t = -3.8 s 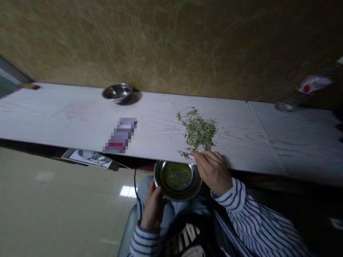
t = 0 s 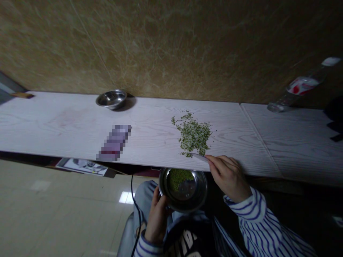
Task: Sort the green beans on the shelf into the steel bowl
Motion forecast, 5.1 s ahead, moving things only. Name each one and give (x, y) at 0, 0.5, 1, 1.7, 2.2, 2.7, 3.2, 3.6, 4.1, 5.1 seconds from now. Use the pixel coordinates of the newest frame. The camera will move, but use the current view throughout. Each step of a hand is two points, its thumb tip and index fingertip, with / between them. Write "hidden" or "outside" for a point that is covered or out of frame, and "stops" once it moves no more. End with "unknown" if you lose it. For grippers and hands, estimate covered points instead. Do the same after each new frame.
small knife: (202, 158) (202, 162) (202, 157) (201, 161) (201, 164) (194, 167) (199, 163) (196, 162) (196, 164) (195, 160)
right hand: (211, 163)/(205, 158) (212, 168)/(206, 162) (210, 161)/(205, 155) (211, 166)/(205, 160) (212, 170)/(205, 163) (205, 174)/(197, 167) (210, 169)/(203, 162) (206, 167)/(199, 160) (206, 171)/(200, 164) (204, 166)/(199, 158)

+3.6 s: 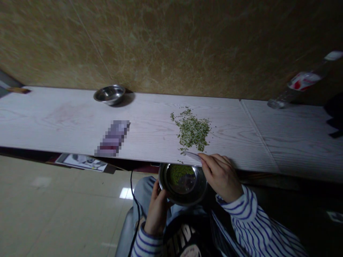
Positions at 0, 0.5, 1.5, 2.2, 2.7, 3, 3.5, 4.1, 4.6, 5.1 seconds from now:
small knife: (195, 157) (195, 159) (194, 155) (189, 155) (184, 160) (186, 166) (182, 153) (196, 135) (194, 131) (192, 141)
right hand: (204, 162)/(198, 155) (205, 166)/(199, 159) (203, 161)/(197, 153) (198, 159)/(192, 153) (194, 165)/(187, 160) (197, 170)/(189, 165) (190, 158)/(185, 151) (202, 138)/(198, 134) (203, 135)/(198, 132) (201, 145)/(196, 141)

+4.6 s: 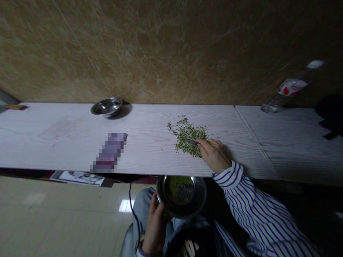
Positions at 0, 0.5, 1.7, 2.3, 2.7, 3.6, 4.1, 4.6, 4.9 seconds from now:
steel bowl with green beans: (181, 193) (182, 194) (186, 196) (188, 197) stops
small knife: (191, 141) (190, 152) (206, 164) (209, 170) (210, 171) (210, 172) (210, 179) stops
left hand: (167, 199)/(163, 187) (167, 199)/(164, 188) (171, 202)/(166, 189) (173, 203)/(167, 189) stops
right hand: (200, 145)/(195, 141) (199, 156)/(193, 151) (215, 170)/(208, 164) (221, 178)/(213, 172) (222, 180)/(214, 173) (225, 181)/(217, 174) (223, 187)/(215, 181) (224, 186)/(216, 180) (221, 186)/(213, 180)

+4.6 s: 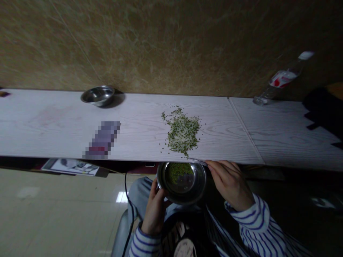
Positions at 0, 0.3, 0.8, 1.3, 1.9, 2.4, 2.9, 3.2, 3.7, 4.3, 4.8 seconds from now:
small knife: (200, 162) (198, 162) (200, 156) (199, 159) (196, 162) (196, 162) (193, 155) (193, 153) (192, 160) (185, 150) (188, 142)
right hand: (212, 169)/(205, 163) (209, 168)/(202, 163) (212, 163)/(205, 157) (210, 165)/(203, 160) (208, 168)/(201, 163) (206, 169)/(199, 162) (203, 162)/(196, 155) (201, 158)/(195, 152) (203, 165)/(196, 160) (195, 152)/(189, 148) (200, 147)/(194, 144)

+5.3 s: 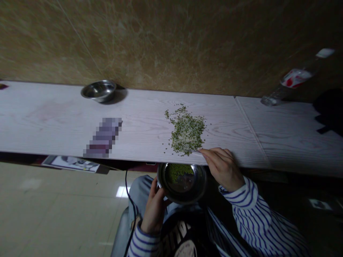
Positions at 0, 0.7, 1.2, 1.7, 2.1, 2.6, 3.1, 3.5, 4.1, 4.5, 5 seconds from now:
small knife: (196, 151) (200, 156) (205, 157) (202, 158) (201, 157) (199, 158) (199, 160) (198, 162) (198, 163) (199, 160) (198, 160)
right hand: (206, 156)/(198, 152) (211, 161)/(203, 155) (217, 164)/(210, 157) (214, 164)/(207, 158) (213, 162)/(205, 157) (211, 162)/(204, 158) (212, 164)/(205, 159) (211, 165)/(205, 161) (212, 168)/(205, 163) (212, 166)/(205, 160) (210, 165)/(204, 160)

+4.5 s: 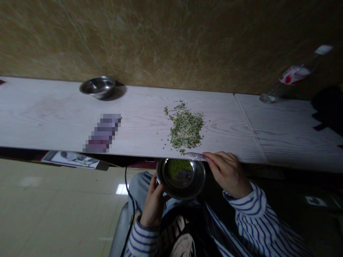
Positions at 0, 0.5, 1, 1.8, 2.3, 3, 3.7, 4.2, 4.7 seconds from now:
small knife: (197, 155) (196, 155) (196, 154) (196, 152) (194, 153) (193, 151) (191, 152) (188, 151) (185, 153)
right hand: (209, 161)/(202, 155) (208, 159)/(202, 154) (207, 159)/(201, 154) (207, 157)/(201, 151) (204, 158)/(198, 152) (203, 155)/(197, 149) (200, 155)/(195, 150) (198, 154)/(192, 149) (195, 156)/(188, 151)

